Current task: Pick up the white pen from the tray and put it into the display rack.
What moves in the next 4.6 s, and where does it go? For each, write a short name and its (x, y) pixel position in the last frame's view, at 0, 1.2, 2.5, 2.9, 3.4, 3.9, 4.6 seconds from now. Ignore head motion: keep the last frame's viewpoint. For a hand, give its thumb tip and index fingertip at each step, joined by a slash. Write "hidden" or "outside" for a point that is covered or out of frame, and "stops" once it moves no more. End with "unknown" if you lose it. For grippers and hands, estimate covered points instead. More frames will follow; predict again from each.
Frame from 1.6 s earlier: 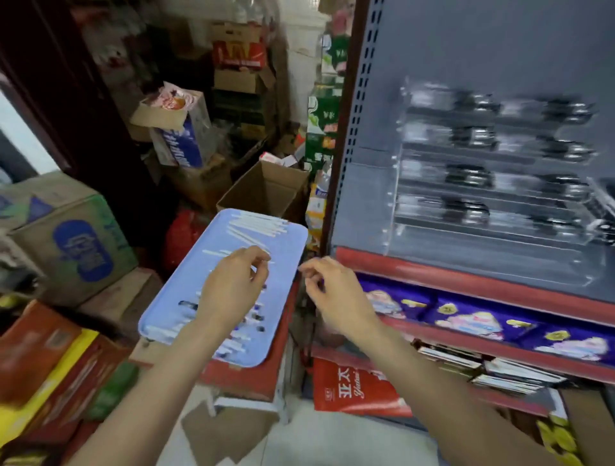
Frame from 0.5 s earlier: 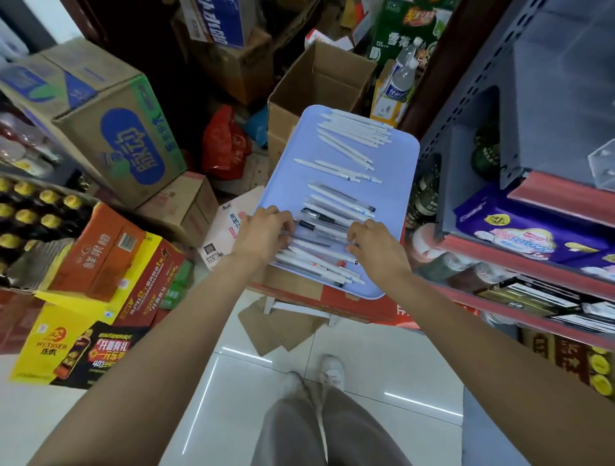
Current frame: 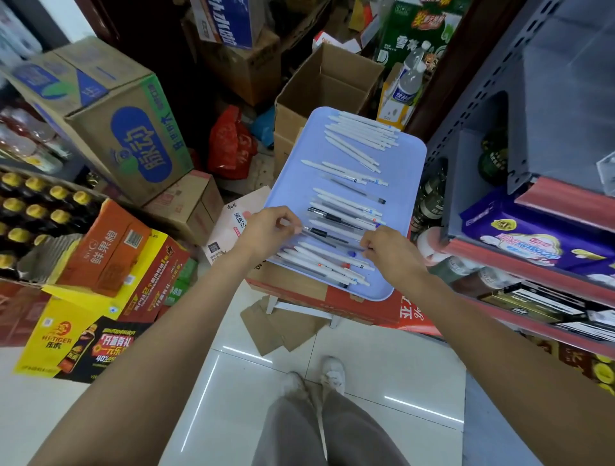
clear pen with black grip: (332, 237) outside outside outside hidden hidden hidden
translucent gel pen: (325, 239) outside outside outside outside outside outside
translucent pen with blue cap: (328, 245) (599, 153) outside outside outside outside outside
left hand: (294, 226)/(299, 229) outside outside outside outside outside outside
right hand: (372, 248)/(371, 247) outside/(606, 170) outside outside outside outside outside

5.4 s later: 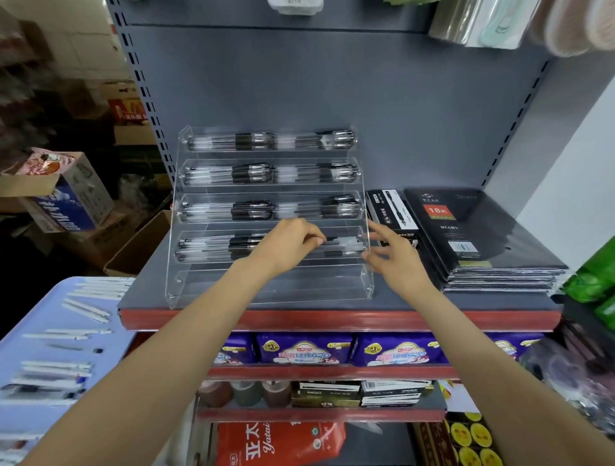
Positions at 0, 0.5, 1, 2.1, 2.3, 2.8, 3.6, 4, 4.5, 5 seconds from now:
clear pen with black grip: (38, 389) (38, 389) (38, 389) (38, 389) (35, 394) (17, 381) (100, 239) (291, 234) (317, 227) (320, 240)
translucent gel pen: hidden hidden hidden (25, 397) (23, 399) (3, 389) (80, 242) (281, 231) (280, 210) (295, 207)
left hand: (318, 236)/(324, 237) (316, 234)/(323, 226) (43, 297)/(53, 293) outside outside/(0, 398) outside (89, 243)/(96, 255) (282, 241)/(273, 254) (293, 218)/(274, 230) (281, 218)/(291, 208)
right hand: (363, 253)/(364, 218) (354, 251)/(357, 221) (82, 308)/(71, 296) (49, 395)/(66, 388) (51, 401)/(68, 390) (43, 386)/(53, 386) (105, 276)/(100, 276) (311, 229)/(304, 225) (337, 225)/(333, 219) (350, 233)/(341, 228)

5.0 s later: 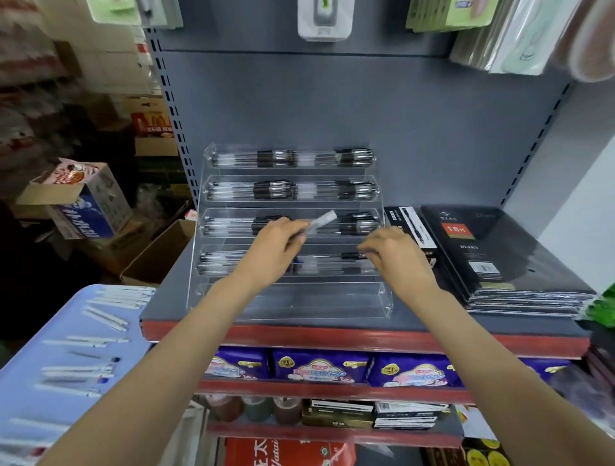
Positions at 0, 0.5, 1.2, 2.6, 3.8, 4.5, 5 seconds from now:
translucent gel pen: (315, 224) (346, 250) (360, 255) hidden hidden hidden hidden
translucent pen with dark cap: (93, 356) (93, 356) (93, 356) (93, 356) (50, 359) (93, 256) (275, 244)
frosted gel pen: hidden hidden hidden hidden (64, 324) (91, 261) (312, 259)
left hand: (302, 235)/(311, 225) (331, 246)/(333, 241) (342, 254)/(342, 251) (39, 369)/(56, 348) (14, 360)/(13, 355) (88, 247)/(95, 260) (273, 242)/(272, 243)
right hand: (369, 251)/(360, 245) (381, 262)/(379, 232) (382, 263)/(383, 232) (89, 363)/(97, 340) (76, 343)/(70, 345) (103, 281)/(99, 287) (343, 256)/(348, 253)

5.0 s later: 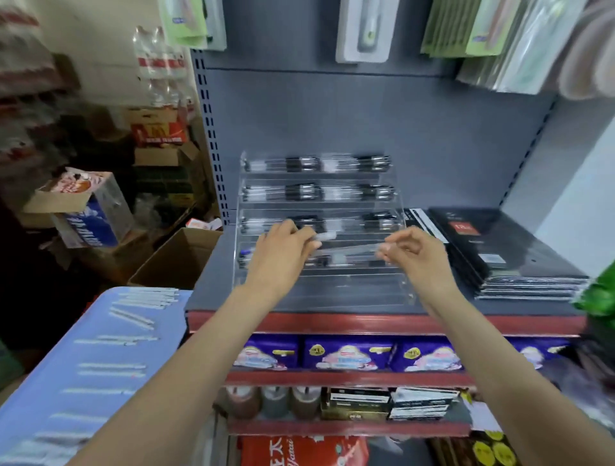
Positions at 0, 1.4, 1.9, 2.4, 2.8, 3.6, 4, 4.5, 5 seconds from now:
translucent pen with dark cap: (312, 238) (379, 251) (382, 247) (386, 249) (386, 249) hidden hidden hidden hidden
frosted gel pen: (351, 250) (384, 257) hidden hidden hidden hidden hidden hidden hidden
left hand: (315, 235)/(311, 238) (364, 246)/(371, 245) (357, 262)/(366, 242) (365, 262)/(370, 242) (371, 260)/(372, 242) (305, 260)/(310, 252) (97, 355)/(105, 346) (31, 452)/(53, 418) (34, 442)/(52, 415)
right hand: (379, 246)/(384, 243) (404, 257)/(402, 230) (405, 257)/(403, 231) (406, 258)/(405, 231) (408, 265)/(406, 238) (348, 269)/(339, 252) (147, 354)/(134, 348) (96, 428)/(100, 405) (110, 414)/(123, 396)

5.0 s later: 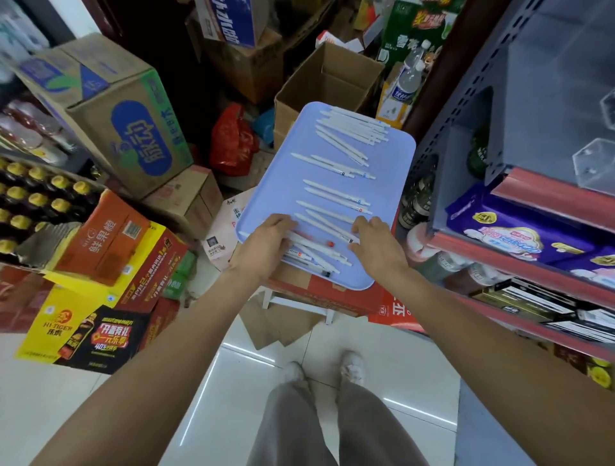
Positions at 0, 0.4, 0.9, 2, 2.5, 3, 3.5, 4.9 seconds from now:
translucent red pen: (309, 238) (309, 238) (318, 215) outside outside outside outside outside
translucent pen with black cap: (306, 262) (306, 262) (304, 250) outside outside outside outside hidden
left hand: (285, 240)/(293, 222) (284, 244)/(284, 241) (290, 250)/(288, 246) outside outside outside outside outside
right hand: (351, 241)/(357, 228) (327, 237)/(326, 233) (346, 228)/(340, 227) outside outside outside outside outside

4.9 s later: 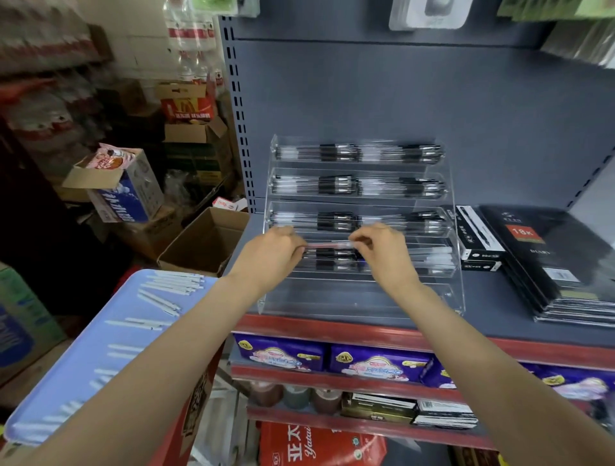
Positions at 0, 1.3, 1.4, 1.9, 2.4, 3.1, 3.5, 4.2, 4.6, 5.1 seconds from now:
translucent red pen: (327, 245) hidden hidden hidden hidden hidden (307, 250) stops
white pen: hidden hidden hidden (92, 413) (76, 416) (154, 327) (314, 286) (302, 294) (308, 304) (308, 304)
white pen: hidden hidden hidden (78, 425) (72, 427) (182, 309) (284, 248) (288, 268) (321, 283) (314, 296)
left hand: (302, 239)/(308, 236) (54, 428)/(75, 400) (50, 437)/(74, 405) (58, 430)/(75, 392) (57, 430)/(68, 390) (182, 314)/(180, 332) (267, 257)/(278, 238) (270, 271)/(274, 267) (304, 282)/(310, 277) (261, 279)/(250, 258)
right hand: (355, 241)/(350, 235) (100, 424)/(104, 399) (94, 432)/(98, 407) (109, 415)/(119, 407) (105, 422)/(107, 423) (187, 312)/(192, 287) (351, 280)/(348, 274) (335, 294)/(339, 293) (339, 291)/(336, 282) (337, 295)/(336, 286)

